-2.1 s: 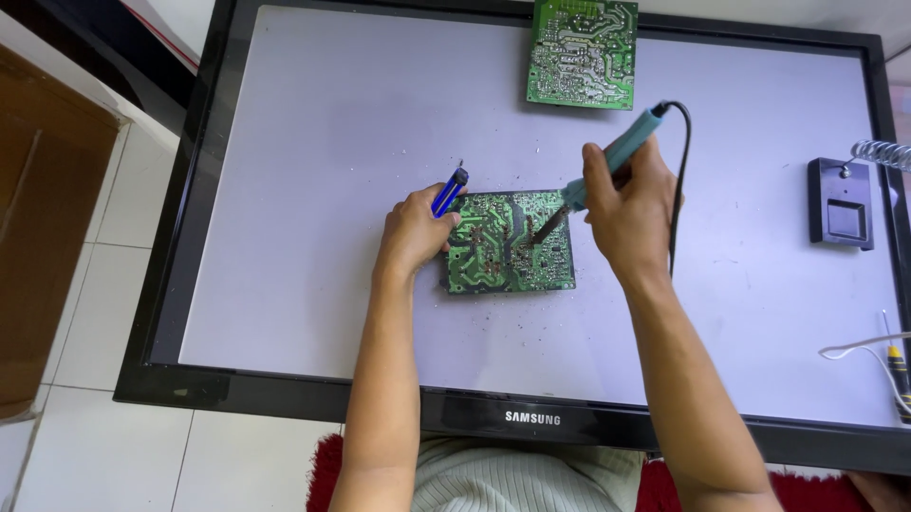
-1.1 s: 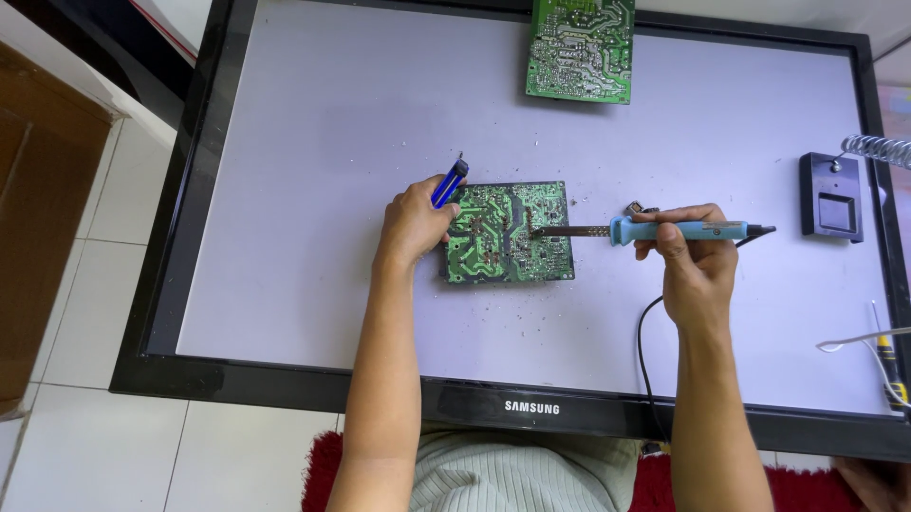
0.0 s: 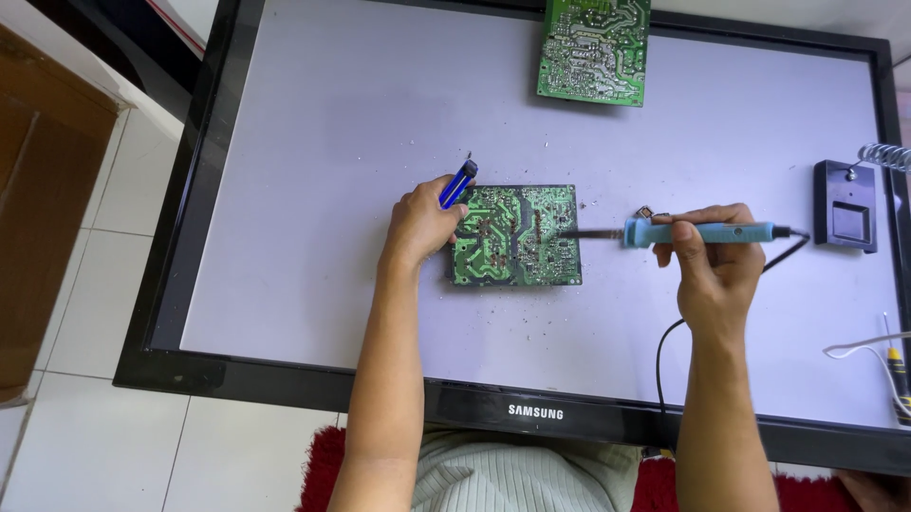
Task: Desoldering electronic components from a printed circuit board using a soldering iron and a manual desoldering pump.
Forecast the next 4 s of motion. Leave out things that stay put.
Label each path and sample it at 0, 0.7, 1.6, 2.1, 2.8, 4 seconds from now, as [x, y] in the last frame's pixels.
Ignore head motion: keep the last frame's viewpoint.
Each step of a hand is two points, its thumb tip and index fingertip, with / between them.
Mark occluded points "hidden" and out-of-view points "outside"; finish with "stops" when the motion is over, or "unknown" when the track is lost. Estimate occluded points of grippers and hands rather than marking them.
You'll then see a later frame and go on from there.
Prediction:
right hand: [681, 222]/[687, 226] [679, 233]/[674, 232] [688, 229]/[683, 229] [697, 231]/[694, 230] [684, 224]/[681, 224] [664, 210]/[666, 211]

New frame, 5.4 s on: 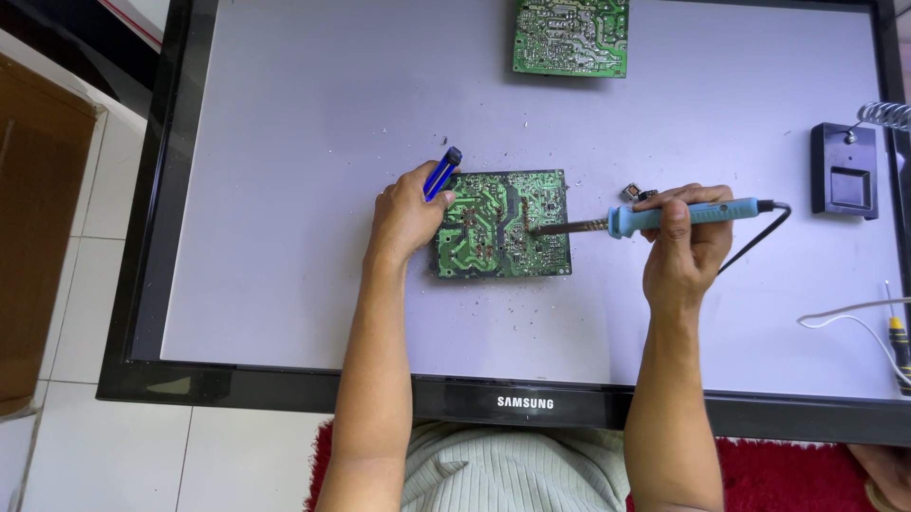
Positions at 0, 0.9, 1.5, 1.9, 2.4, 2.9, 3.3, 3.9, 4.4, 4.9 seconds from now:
light blue soldering iron: [643, 219] [615, 218] [560, 185] [653, 200] [632, 189] [583, 188] [628, 179] [627, 217] [573, 213] [489, 155]
right hand: [681, 200]/[673, 203] [602, 210]/[612, 208] [541, 166]/[562, 180] [670, 183]/[693, 173] [650, 173]/[677, 162] [585, 184]/[571, 188] [641, 155]/[663, 152] [638, 217]/[665, 198] [557, 212]/[582, 199] [469, 164]/[492, 149]

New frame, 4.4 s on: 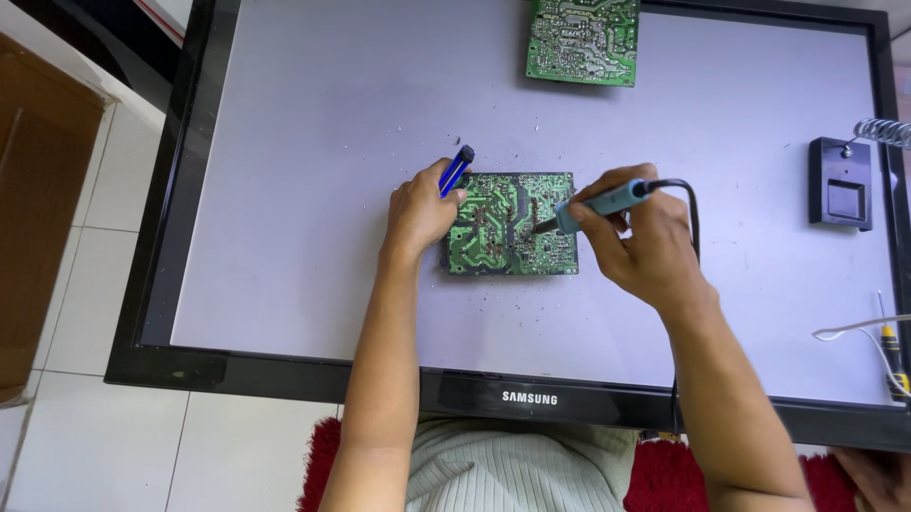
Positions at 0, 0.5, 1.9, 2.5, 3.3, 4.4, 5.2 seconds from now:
light blue soldering iron: [587, 209] [507, 151] [635, 194] [632, 221] [627, 222] [669, 218] [657, 233]
blue desoldering pump: [450, 179] [447, 179] [435, 173] [467, 154] [404, 157] [510, 177] [446, 143]
left hand: [463, 192]/[464, 175] [459, 195]/[463, 179] [449, 184]/[445, 165] [490, 150]/[485, 132] [384, 131]/[423, 150] [533, 177]/[525, 163] [480, 139]/[459, 130]
right hand: [571, 208]/[595, 196] [488, 159]/[510, 145] [649, 171]/[663, 170] [642, 212]/[655, 207] [631, 215]/[643, 207] [686, 196]/[703, 207] [683, 218]/[696, 229]

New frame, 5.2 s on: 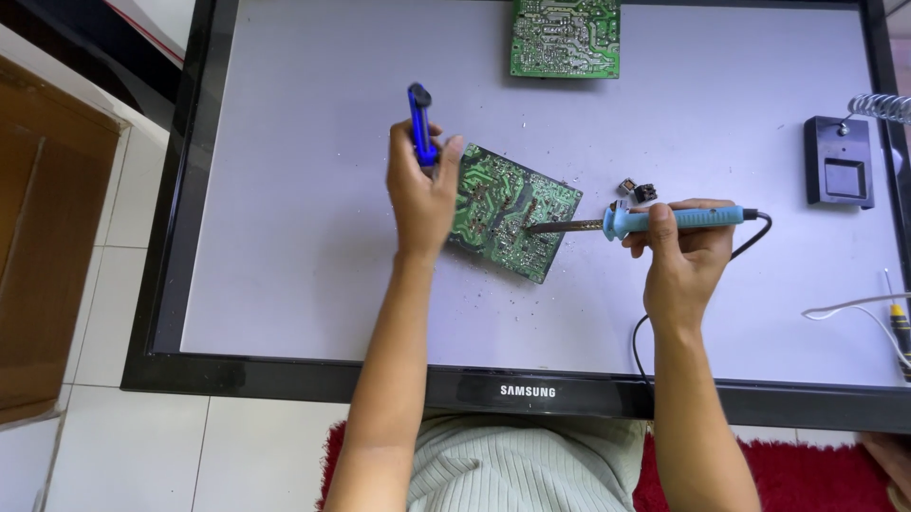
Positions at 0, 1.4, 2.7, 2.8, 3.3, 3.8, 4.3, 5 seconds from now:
light blue soldering iron: [638, 222] [629, 211] [594, 201] [594, 203] [595, 179] [592, 147] [641, 185] [636, 203]
blue desoldering pump: [426, 145] [426, 176] [393, 164] [389, 170] [402, 160] [400, 150] [380, 158] [504, 155]
left hand: [458, 139]/[438, 131] [441, 191]/[435, 187] [367, 149]/[418, 174] [359, 149]/[410, 185] [403, 148]/[425, 167] [401, 149]/[420, 164] [366, 148]/[387, 145] [533, 158]/[526, 145]
right hand: [661, 205]/[677, 215] [645, 192]/[673, 207] [588, 193]/[602, 185] [586, 199]/[595, 190] [588, 170]/[621, 174] [595, 109]/[620, 127] [656, 163]/[663, 167] [653, 186]/[663, 188]

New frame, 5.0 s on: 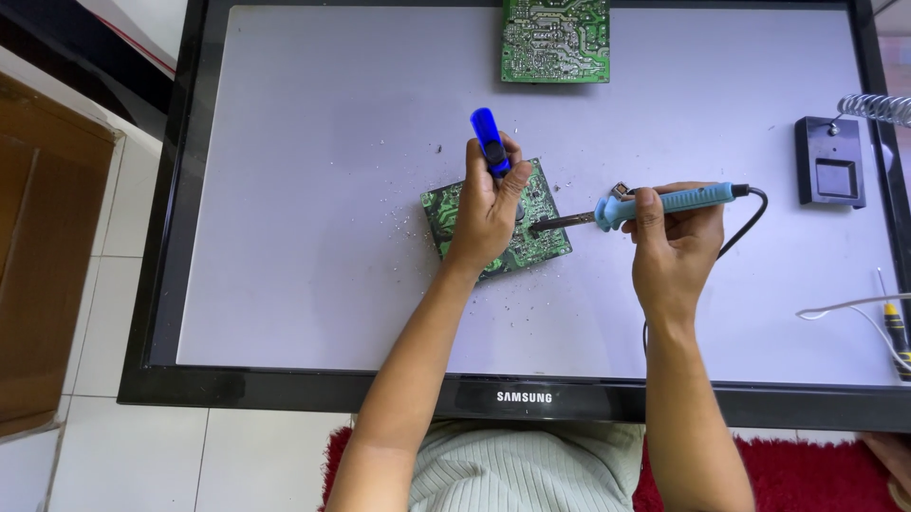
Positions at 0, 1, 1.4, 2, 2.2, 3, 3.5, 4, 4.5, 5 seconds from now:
light blue soldering iron: [629, 208] [633, 210] [625, 210] [617, 200] [617, 199] [589, 161] [562, 162] [595, 183] [607, 233] [639, 232]
blue desoldering pump: [497, 162] [368, 160] [386, 169] [388, 150] [370, 157] [438, 178] [439, 178] [404, 142] [466, 147] [501, 156]
left hand: [526, 165]/[519, 152] [368, 140]/[381, 149] [370, 145]/[407, 178] [392, 146]/[409, 152] [378, 143]/[384, 147] [452, 197]/[455, 182] [453, 193]/[455, 181] [428, 143]/[412, 133] [491, 144]/[484, 132] [524, 159]/[522, 146]
right hand: [646, 191]/[655, 193] [660, 197]/[662, 198] [651, 193]/[654, 193] [638, 178]/[648, 186] [637, 179]/[649, 185] [579, 140]/[611, 147] [543, 148]/[572, 148] [591, 173]/[610, 166] [608, 248]/[611, 246] [650, 228]/[656, 223]

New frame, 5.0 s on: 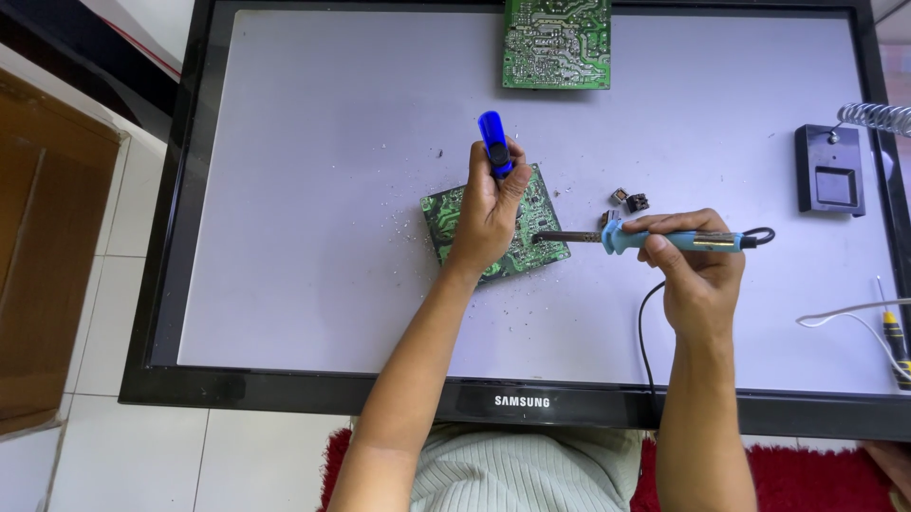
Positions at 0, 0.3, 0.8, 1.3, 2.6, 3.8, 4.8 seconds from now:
light blue soldering iron: [636, 239] [635, 239] [625, 220] [609, 213] [545, 190] [616, 222] [614, 209]
blue desoldering pump: [500, 162] [509, 168] [401, 156] [387, 167] [398, 151] [482, 163] [392, 161]
left hand: [522, 165]/[521, 153] [532, 172]/[530, 164] [424, 148]/[421, 146] [367, 147]/[407, 173] [413, 145]/[409, 134] [507, 167]/[500, 158] [409, 150]/[410, 146]
right hand: [647, 235]/[654, 230] [648, 233]/[653, 232] [645, 210]/[647, 211] [617, 196]/[625, 202] [529, 176]/[551, 182] [616, 228]/[617, 215] [624, 199]/[629, 195]

